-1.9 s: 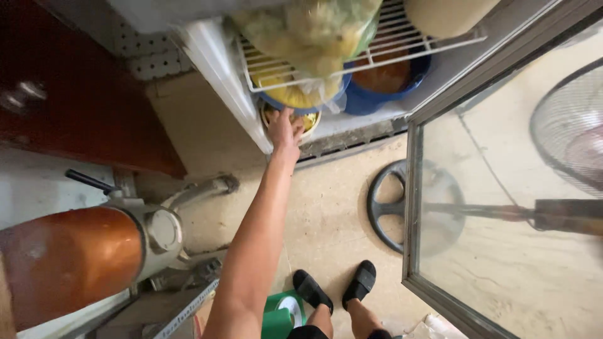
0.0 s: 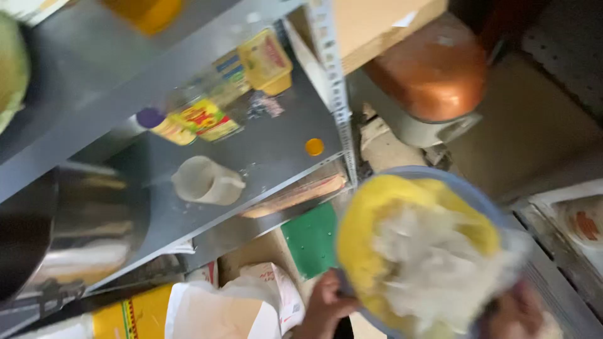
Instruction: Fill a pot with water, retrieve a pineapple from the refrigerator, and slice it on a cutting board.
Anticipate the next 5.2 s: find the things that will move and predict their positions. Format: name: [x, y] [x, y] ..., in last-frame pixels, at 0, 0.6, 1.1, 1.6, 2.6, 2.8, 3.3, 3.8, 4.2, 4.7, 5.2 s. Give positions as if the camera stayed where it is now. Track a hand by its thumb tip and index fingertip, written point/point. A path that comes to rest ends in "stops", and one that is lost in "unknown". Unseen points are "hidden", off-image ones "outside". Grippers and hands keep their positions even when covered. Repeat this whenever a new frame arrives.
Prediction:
blue basin with yellow plastic bag: [426, 252] [256, 180] [278, 145] [278, 145] [278, 145] [278, 145] [278, 145] [278, 145] [278, 145] hidden hidden
large pineapple half: hidden hidden outside outside outside [578, 231] [544, 232] [539, 286] outside hidden hidden
small dark yellow pineapple wedge: hidden hidden outside outside outside outside outside [521, 282] outside hidden hidden
left hand: [362, 301]/[358, 275] [277, 273]/[280, 262] unknown
right hand: [472, 270]/[482, 250] [319, 178]/[323, 172] [368, 210]/[373, 196] outside outside [570, 258]/[536, 236] outside [518, 302]/[523, 280] unknown

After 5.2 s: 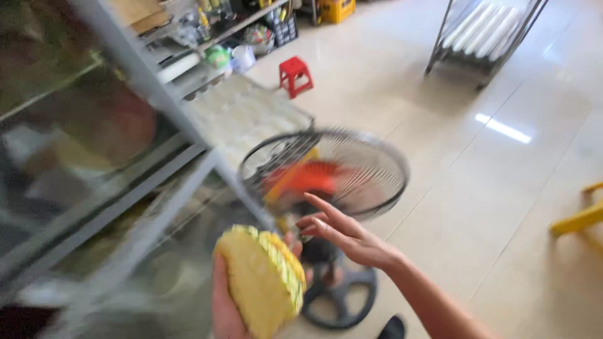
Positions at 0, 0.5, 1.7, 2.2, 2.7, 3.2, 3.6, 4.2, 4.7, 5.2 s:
large pineapple half: [259, 280] [458, 43] outside outside outside outside outside outside stops
small dark yellow pineapple wedge: [290, 261] hidden outside outside outside outside outside outside outside outside
left hand: [213, 253]/[269, 229] [425, 31]/[447, 21] outside outside outside outside outside outside outside outside
right hand: [321, 221]/[309, 193] [488, 58]/[470, 55] outside outside outside outside outside outside outside outside

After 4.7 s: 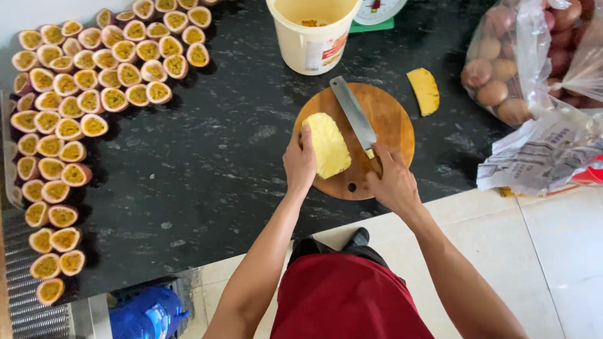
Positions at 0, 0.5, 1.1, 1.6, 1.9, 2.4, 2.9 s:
kitchen knife with wooden handle: [359, 125] [347, 146] [346, 158] [342, 159] [336, 150] [346, 164] [415, 119]
left hand: [306, 128]/[310, 140] [320, 131]/[301, 124] [318, 130]/[299, 122] [319, 130]/[303, 125] [320, 130]/[304, 123] [315, 130]/[299, 125] [336, 142]/[303, 126]
right hand: [371, 172]/[377, 144] [369, 195]/[372, 178] [365, 208]/[370, 190] [358, 207]/[363, 187] [350, 186]/[355, 176] [364, 208]/[368, 191] [411, 173]/[424, 156]

